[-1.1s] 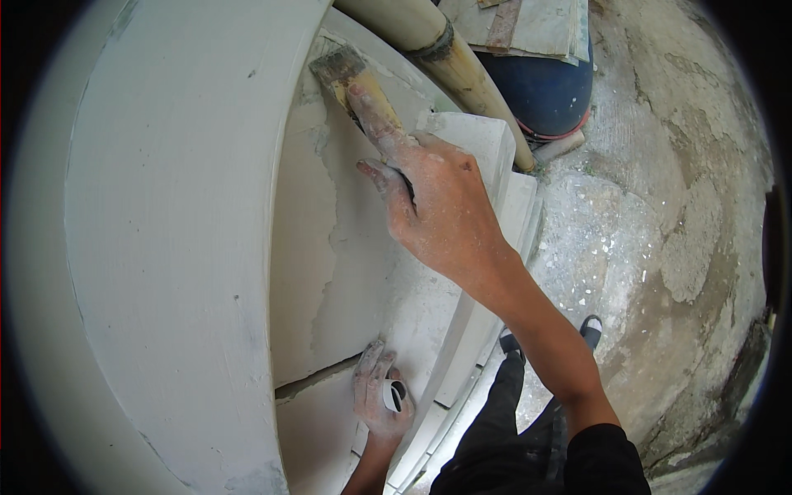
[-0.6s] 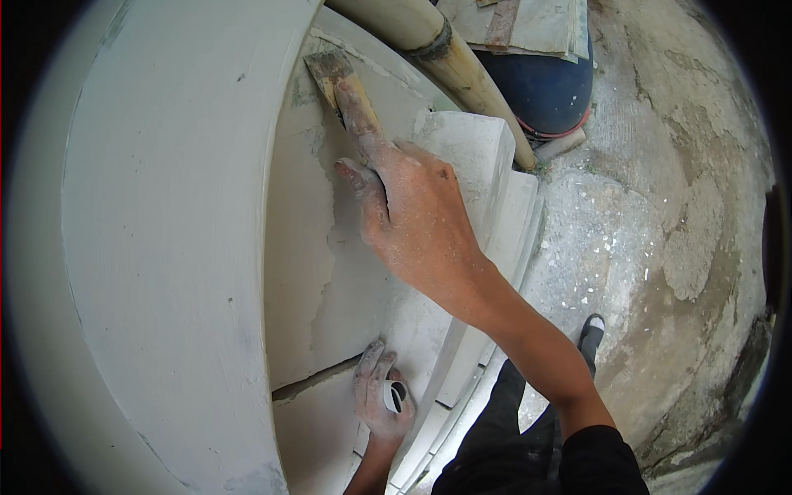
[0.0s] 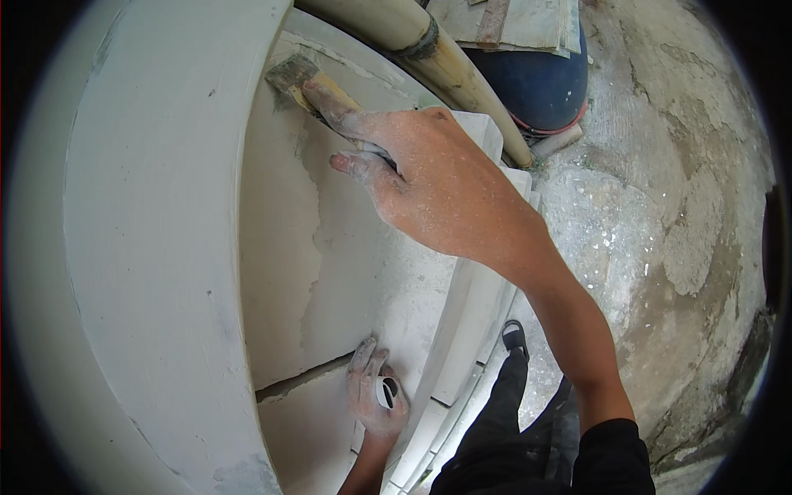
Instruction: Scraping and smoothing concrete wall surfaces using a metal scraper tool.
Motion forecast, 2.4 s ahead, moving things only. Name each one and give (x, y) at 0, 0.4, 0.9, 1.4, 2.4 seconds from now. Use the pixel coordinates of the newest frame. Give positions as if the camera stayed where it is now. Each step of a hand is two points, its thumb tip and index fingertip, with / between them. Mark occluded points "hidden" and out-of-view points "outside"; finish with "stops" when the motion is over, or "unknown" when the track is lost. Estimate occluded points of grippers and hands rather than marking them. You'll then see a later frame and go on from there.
metal scraper: (312, 92) (333, 137) (520, 378) (425, 194) (425, 279)
curled piece of sandpaper: (386, 392) (391, 384) (401, 358) (441, 368) (404, 363)
left hand: (387, 373)/(383, 352) (394, 370)/(390, 349) (401, 366)/(391, 332) (446, 380)/(436, 348) (422, 364)/(404, 329)
right hand: (366, 158)/(361, 146) (360, 213)/(345, 141) (519, 420)/(521, 366) (400, 229)/(412, 180) (438, 323)/(437, 277)

